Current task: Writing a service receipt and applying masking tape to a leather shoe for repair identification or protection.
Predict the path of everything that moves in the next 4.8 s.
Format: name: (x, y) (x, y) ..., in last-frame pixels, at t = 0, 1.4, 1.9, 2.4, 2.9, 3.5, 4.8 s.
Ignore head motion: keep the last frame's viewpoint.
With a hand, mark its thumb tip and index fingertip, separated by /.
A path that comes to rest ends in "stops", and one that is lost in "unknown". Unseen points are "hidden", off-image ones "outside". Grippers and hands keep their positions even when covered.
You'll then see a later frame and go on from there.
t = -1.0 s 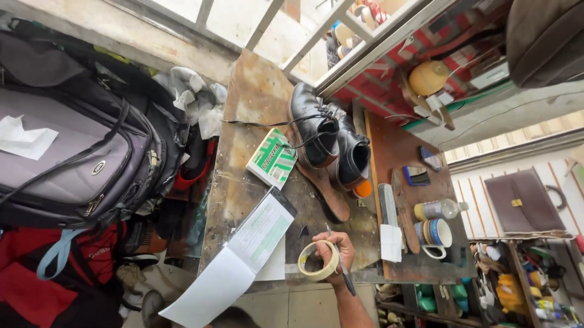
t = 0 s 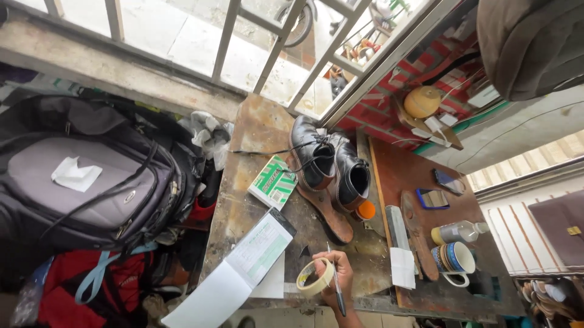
roll of masking tape: (316, 277) (304, 268) (304, 271) (301, 269) stops
ballpoint pen with black cap: (336, 281) (342, 285) (333, 298) (360, 285) (351, 267) stops
left hand: outside (304, 284)/(300, 265) (304, 282)/(301, 262) (304, 286)/(298, 268) stops
right hand: (318, 261)/(323, 264) (319, 266)/(330, 264) (308, 281)/(320, 282) (334, 274)/(330, 274) (311, 274)/(318, 275) (307, 272)/(313, 276) (308, 271)/(316, 277)

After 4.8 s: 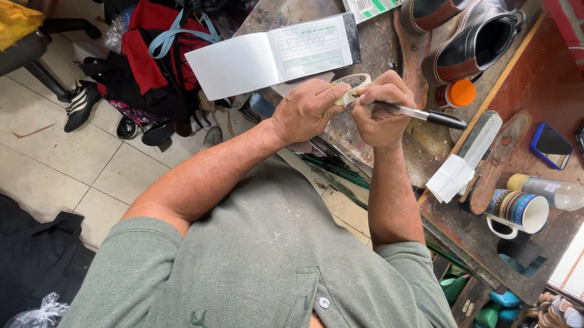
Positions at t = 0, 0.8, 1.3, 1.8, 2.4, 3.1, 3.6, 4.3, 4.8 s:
ballpoint pen with black cap: (411, 111) (415, 109) (424, 101) (424, 108) (411, 111) (412, 111) (414, 108) (417, 107) (420, 110)
left hand: (343, 107)/(350, 86) (347, 106)/(353, 85) (347, 106)/(352, 84) (343, 112)/(344, 94) (340, 109)/(343, 96) (340, 107)/(345, 95) (341, 106)/(346, 94) (339, 106)/(345, 94) (345, 112)/(348, 100)
right hand: (359, 95)/(365, 103) (364, 91)/(370, 101) (369, 87)/(377, 95) (367, 97)/(379, 102) (359, 93)/(367, 99) (361, 92)/(368, 101) (362, 90)/(369, 100) (367, 86)/(374, 97) (362, 99)/(375, 104)

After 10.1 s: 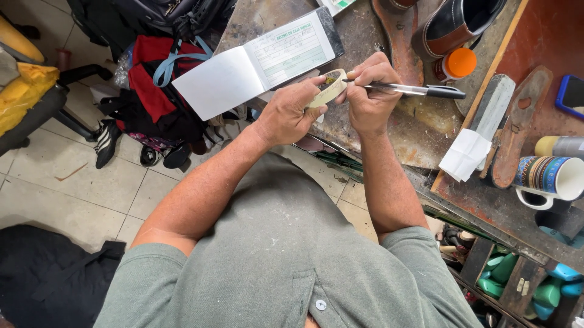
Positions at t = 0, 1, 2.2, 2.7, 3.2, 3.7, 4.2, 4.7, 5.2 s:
left hand: (325, 105)/(314, 105) (328, 103)/(329, 82) (329, 105)/(332, 81) (329, 104)/(332, 83) (326, 106)/(327, 87) (327, 107)/(328, 87) (326, 107)/(329, 85) (326, 105)/(328, 86) (322, 107)/(323, 89)
right hand: (346, 77)/(357, 85) (338, 87)/(348, 90) (341, 87)/(351, 95) (345, 85)/(354, 94) (345, 85)/(351, 93) (349, 83)/(355, 90) (350, 80)/(358, 86) (352, 80)/(361, 84) (346, 90)/(352, 92)

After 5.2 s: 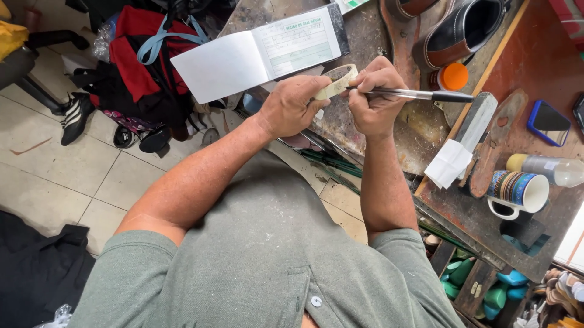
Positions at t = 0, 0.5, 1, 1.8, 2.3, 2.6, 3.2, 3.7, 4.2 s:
left hand: (330, 101)/(332, 84) (330, 98)/(338, 76) (331, 98)/(339, 77) (331, 101)/(339, 82) (333, 101)/(338, 88) (332, 100)/(335, 93) (331, 102)/(330, 92) (330, 102)/(323, 96) (331, 102)/(323, 96)

